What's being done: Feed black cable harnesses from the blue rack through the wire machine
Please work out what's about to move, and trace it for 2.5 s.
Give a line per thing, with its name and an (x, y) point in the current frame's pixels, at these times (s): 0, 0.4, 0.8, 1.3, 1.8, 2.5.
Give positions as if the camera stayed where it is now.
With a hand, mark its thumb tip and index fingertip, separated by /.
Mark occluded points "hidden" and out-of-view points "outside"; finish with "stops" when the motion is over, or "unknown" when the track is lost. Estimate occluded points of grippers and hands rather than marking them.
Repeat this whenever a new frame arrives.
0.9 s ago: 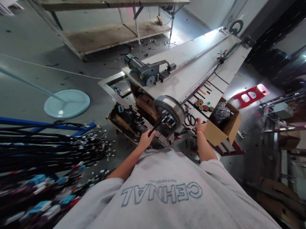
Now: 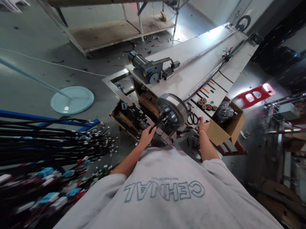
black cable harness with connectors: (155, 126) (155, 126) (155, 126) (149, 132) (156, 126) (152, 128)
left hand: (156, 128)/(155, 132) (155, 128)/(155, 132) (157, 128)/(155, 132) (146, 136)/(145, 139) (156, 126)/(155, 130) (151, 131)/(150, 134)

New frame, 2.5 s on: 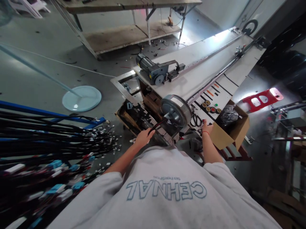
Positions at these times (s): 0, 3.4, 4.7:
black cable harness with connectors: (155, 128) (168, 118) (156, 116)
left hand: (154, 131)/(153, 134) (172, 117)/(170, 119) (160, 112)/(156, 117)
right hand: (205, 120)/(209, 123) (176, 96)/(176, 96) (193, 124)/(195, 130)

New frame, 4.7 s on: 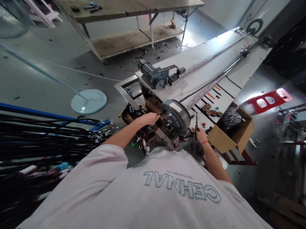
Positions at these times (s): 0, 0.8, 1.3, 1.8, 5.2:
black cable harness with connectors: (157, 120) (159, 137) (149, 150) (154, 141) (108, 157)
left hand: (160, 116)/(156, 121) (159, 141)/(166, 138) (133, 159)/(138, 153) (153, 143)/(153, 149) (77, 219)/(122, 191)
right hand: (193, 128)/(195, 133) (162, 127)/(164, 132) (137, 164)/(139, 164) (155, 141)/(156, 144) (142, 187)/(142, 181)

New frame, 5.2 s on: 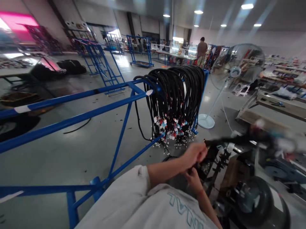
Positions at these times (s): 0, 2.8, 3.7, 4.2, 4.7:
black cable harness with connectors: hidden (175, 187) (216, 164) (203, 170) (231, 184)
left hand: (202, 138)/(202, 154) (174, 170)/(167, 181) (209, 168)/(201, 166) (196, 163)/(196, 163) (236, 187)/(226, 185)
right hand: (183, 170)/(184, 170) (212, 182)/(204, 175) (250, 165)/(246, 164) unknown

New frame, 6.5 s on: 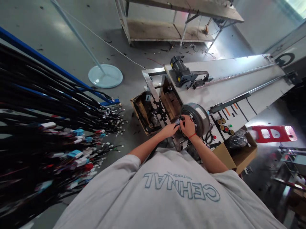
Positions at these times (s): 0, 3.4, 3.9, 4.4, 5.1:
right hand: (181, 119)/(180, 115) (224, 128)/(228, 128) (205, 135)/(207, 133) (213, 135)/(213, 138) (216, 136)/(221, 142)

